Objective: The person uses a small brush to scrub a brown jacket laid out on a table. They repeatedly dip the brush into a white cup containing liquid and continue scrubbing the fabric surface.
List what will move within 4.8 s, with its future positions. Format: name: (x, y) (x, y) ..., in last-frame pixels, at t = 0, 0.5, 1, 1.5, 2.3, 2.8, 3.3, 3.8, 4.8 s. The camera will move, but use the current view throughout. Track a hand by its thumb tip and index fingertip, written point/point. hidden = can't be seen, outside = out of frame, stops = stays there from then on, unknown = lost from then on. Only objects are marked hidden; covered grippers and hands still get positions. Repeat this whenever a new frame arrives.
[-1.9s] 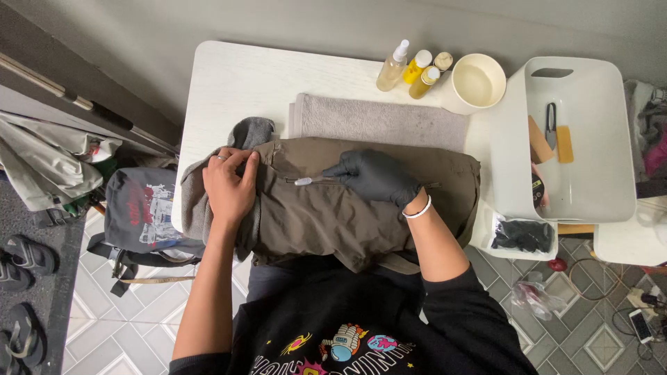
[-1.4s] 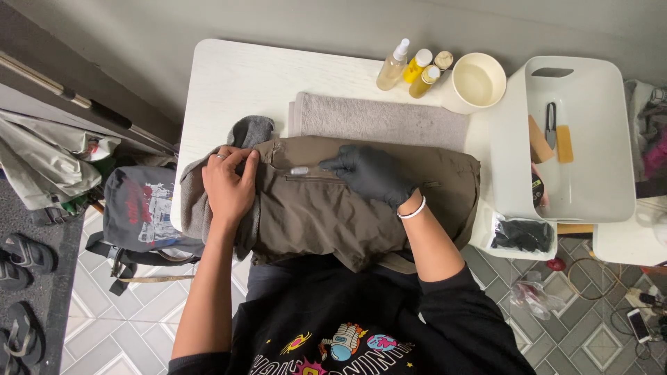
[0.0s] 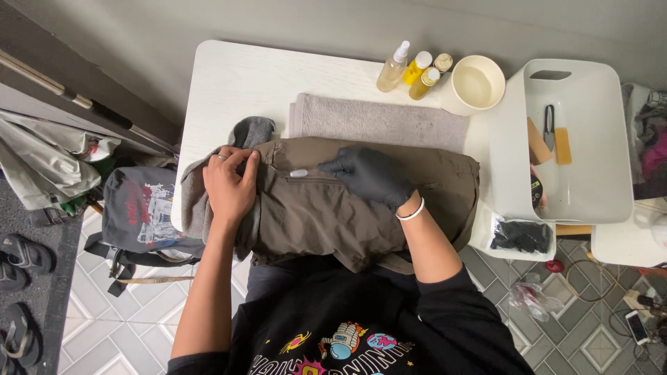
small toothbrush: (315, 171) (317, 166) (322, 174) (323, 171) (324, 173) (329, 166) (303, 165) (304, 168) (296, 154)
right hand: (332, 172)/(319, 168) (334, 172)/(323, 166) (339, 174)/(327, 170) (341, 171)/(330, 168) (342, 174)/(331, 170) (345, 170)/(334, 165) (318, 170)/(307, 163) (319, 171)/(308, 164) (311, 163)/(300, 153)

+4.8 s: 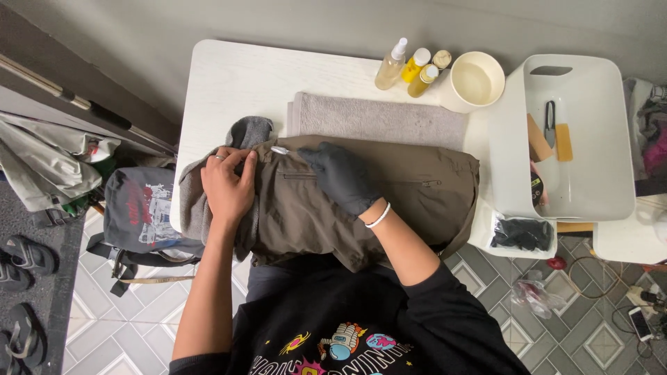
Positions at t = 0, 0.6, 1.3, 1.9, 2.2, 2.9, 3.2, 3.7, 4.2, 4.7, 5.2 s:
small toothbrush: (294, 154) (295, 157) (316, 172) (313, 169) (297, 156) (295, 162) (286, 159) (285, 173) (311, 168) (340, 168) (475, 93)
right hand: (309, 162)/(298, 153) (307, 167)/(296, 155) (330, 185)/(315, 172) (328, 183)/(315, 172) (312, 166)/(298, 150) (306, 174)/(295, 164) (292, 173)/(284, 158) (292, 186)/(279, 169) (324, 184)/(313, 171) (352, 179)/(341, 166) (484, 95)/(481, 90)

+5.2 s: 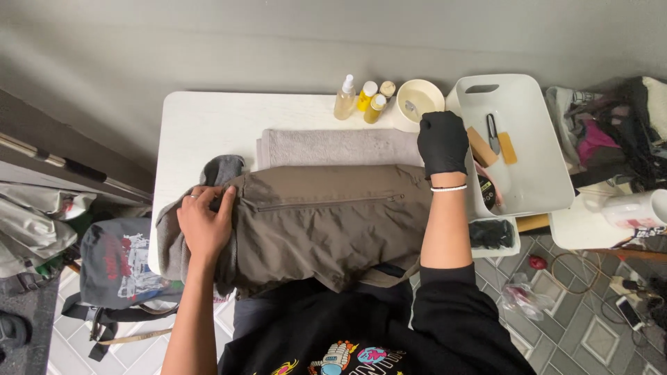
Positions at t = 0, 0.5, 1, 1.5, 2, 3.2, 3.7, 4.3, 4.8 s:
small toothbrush: (419, 116) (415, 120) (421, 114) (428, 108) (290, 191) (294, 188) (289, 187) (285, 184) (282, 183)
right hand: (426, 117)/(424, 112) (416, 113)/(425, 124) (423, 113)/(426, 122) (435, 112)/(432, 116) (301, 196)/(294, 188) (304, 193)/(297, 188) (302, 189)/(293, 185) (295, 186)/(286, 181) (293, 185)/(285, 180)

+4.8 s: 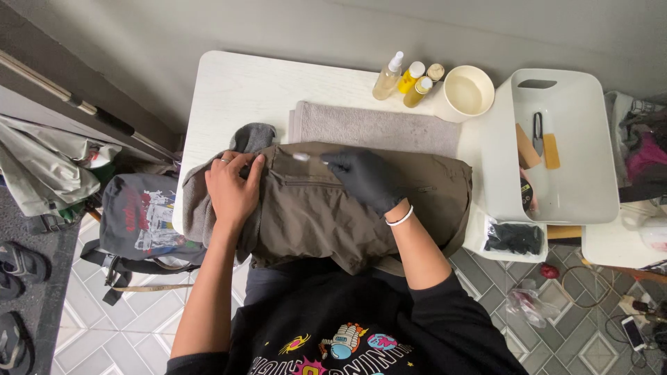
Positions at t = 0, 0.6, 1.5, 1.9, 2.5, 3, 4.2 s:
small toothbrush: (318, 159) (320, 158) (308, 164) (307, 154) (299, 152) (289, 160) (285, 160)
left hand: (263, 157)/(256, 164) (262, 157)/(256, 164) (262, 157)/(257, 165) (262, 156)/(258, 164) (261, 157)/(259, 164) (254, 163)/(257, 162) (234, 162)/(247, 152)
right hand: (329, 163)/(321, 157) (328, 161)/(322, 154) (319, 165)/(311, 158) (318, 158)/(311, 151) (302, 156)/(295, 145) (298, 163)/(291, 155) (295, 163)/(288, 154)

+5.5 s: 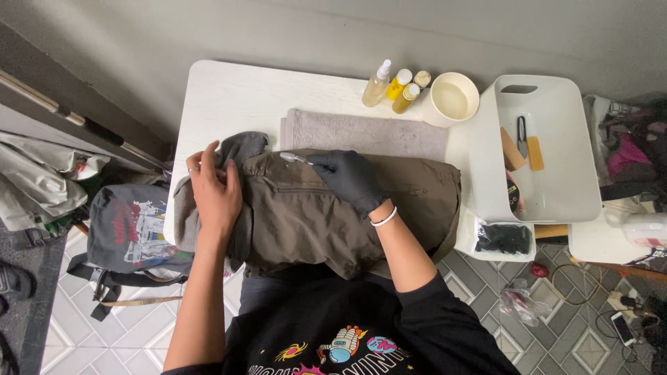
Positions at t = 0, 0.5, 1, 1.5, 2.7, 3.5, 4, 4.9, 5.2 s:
small toothbrush: (304, 160) (306, 153) (309, 154) (311, 144) (320, 141) (320, 138) (309, 189) (307, 190) (319, 201)
dark gray cloth: (207, 192) (214, 194) (214, 213) (233, 214) (220, 201) stops
left hand: (230, 166)/(218, 146) (242, 166)/(251, 141) (239, 191)/(241, 187) (300, 202)/(294, 177) (268, 176)/(278, 158) (299, 192)/(282, 160) (302, 201)/(289, 159) (303, 212)/(288, 158) (304, 212)/(287, 159)
right hand: (316, 161)/(309, 156) (315, 158)/(308, 147) (318, 163)/(308, 151) (327, 159)/(317, 143) (328, 153)/(322, 136) (333, 153)/(326, 142) (323, 202)/(311, 191) (317, 200)/(304, 184) (334, 214)/(321, 199)

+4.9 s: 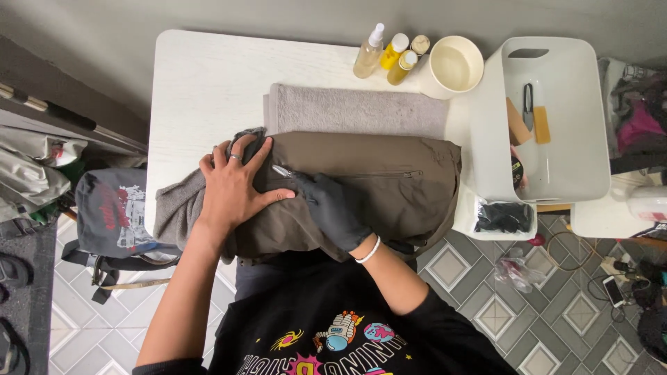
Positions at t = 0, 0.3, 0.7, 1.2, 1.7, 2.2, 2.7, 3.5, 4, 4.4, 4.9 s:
small toothbrush: (293, 176) (307, 186) (309, 189) (311, 184) (316, 185) (316, 189) (297, 175) (310, 183) (311, 183) (291, 163) (284, 151)
right hand: (304, 186)/(289, 169) (323, 200)/(309, 183) (322, 204)/(310, 198) (332, 194)/(312, 186) (335, 201)/(316, 186) (330, 206)/(314, 184) (308, 190)/(298, 173) (320, 198)/(310, 177) (319, 197)/(308, 179) (302, 181)/(286, 156) (290, 169)/(281, 145)

